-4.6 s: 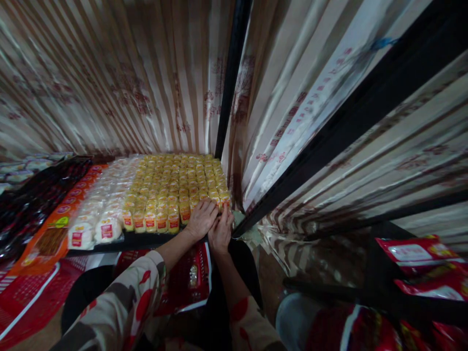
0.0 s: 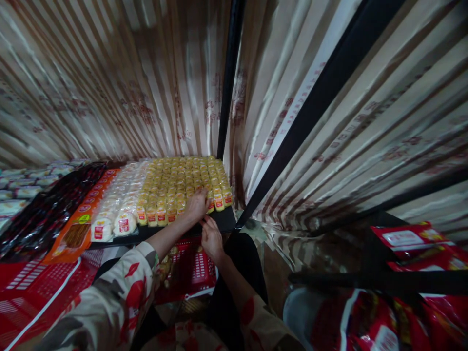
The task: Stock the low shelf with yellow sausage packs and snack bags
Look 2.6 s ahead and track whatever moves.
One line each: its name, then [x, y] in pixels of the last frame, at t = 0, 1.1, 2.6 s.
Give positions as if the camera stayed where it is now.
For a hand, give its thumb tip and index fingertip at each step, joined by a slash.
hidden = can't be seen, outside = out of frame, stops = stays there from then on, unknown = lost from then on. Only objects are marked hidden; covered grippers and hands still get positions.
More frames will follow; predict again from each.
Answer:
small yellow snack pack with red label: [204, 198] [202, 208] [201, 205]
left hand: [208, 199]/[208, 194] [199, 213]/[205, 200] [202, 226]/[210, 216]
right hand: [206, 230]/[197, 221] [213, 226]/[208, 208] [215, 221]/[215, 204]

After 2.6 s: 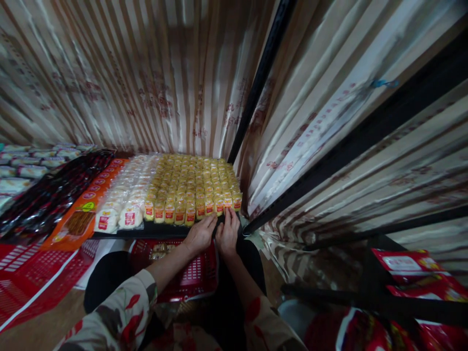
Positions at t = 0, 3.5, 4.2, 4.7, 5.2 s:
small yellow snack pack with red label: hidden [177, 270] [178, 259] [190, 258] [208, 228]
left hand: [210, 229]/[218, 219] [175, 261]/[176, 263] [181, 260]/[174, 264] [187, 264]/[185, 259] [205, 241]/[205, 231]

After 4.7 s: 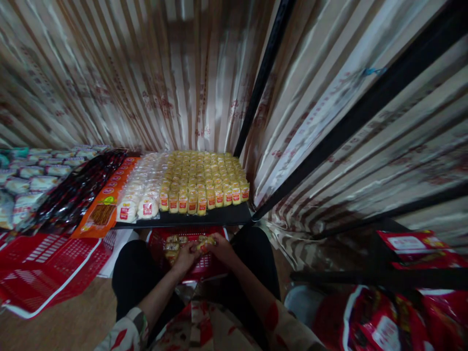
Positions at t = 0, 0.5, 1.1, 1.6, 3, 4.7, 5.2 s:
small yellow snack pack with red label: [204, 244] [219, 215] [233, 205] [243, 202] [246, 198] stops
left hand: [202, 250]/[200, 246] [219, 226]/[218, 218] [231, 210]/[232, 207] [243, 203]/[243, 200] [243, 209]/[250, 204] unknown
right hand: [208, 245]/[208, 241] [220, 219]/[220, 212] [239, 215]/[243, 203] [242, 220]/[247, 208] [236, 216]/[240, 203] unknown

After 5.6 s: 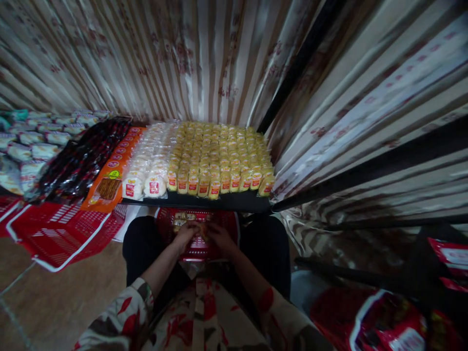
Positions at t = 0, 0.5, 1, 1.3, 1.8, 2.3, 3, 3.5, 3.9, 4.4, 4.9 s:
small yellow snack pack with red label: [203, 230] [222, 223] [267, 198] [277, 189] [275, 189] [260, 180] stops
left hand: [200, 229]/[198, 225] [216, 224]/[218, 212] [253, 197]/[260, 185] [260, 190]/[267, 182] [260, 186]/[265, 178] [263, 192]/[265, 188] [232, 199]/[233, 187] [211, 185]/[196, 172] stops
right hand: [204, 231]/[202, 225] [225, 227]/[222, 217] [255, 217]/[258, 201] [265, 206]/[268, 194] [262, 202]/[266, 189] [260, 203]/[268, 190] [244, 197]/[248, 180] [183, 153]/[185, 143] [180, 154]/[181, 144] [178, 148]/[181, 137] [180, 140]/[186, 132]

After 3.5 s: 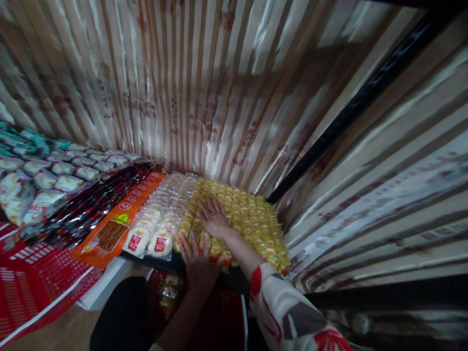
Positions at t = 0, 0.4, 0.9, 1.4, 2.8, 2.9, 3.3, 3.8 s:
left hand: [220, 254]/[207, 236] [222, 254]/[206, 235] [219, 251]/[206, 235] [218, 252]/[206, 235] [230, 265]/[229, 245] [237, 269]/[234, 248] [254, 277]/[255, 255] [258, 258]/[260, 242]
right hand: [198, 213]/[200, 201] [193, 212]/[195, 201] [193, 205]/[197, 194] [196, 197]/[201, 189] [293, 273]/[292, 257] [293, 276]/[293, 259] [296, 261]/[295, 251] [289, 258]/[288, 250]

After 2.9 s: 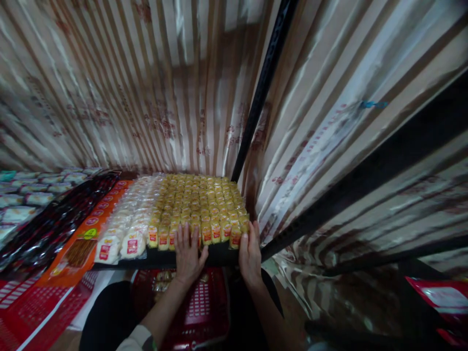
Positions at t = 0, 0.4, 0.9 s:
left hand: [203, 245]/[197, 227] [217, 246]/[214, 227] [219, 229]/[219, 216]
right hand: [244, 235]/[248, 222] [248, 222]/[251, 215] [244, 222]/[247, 215]

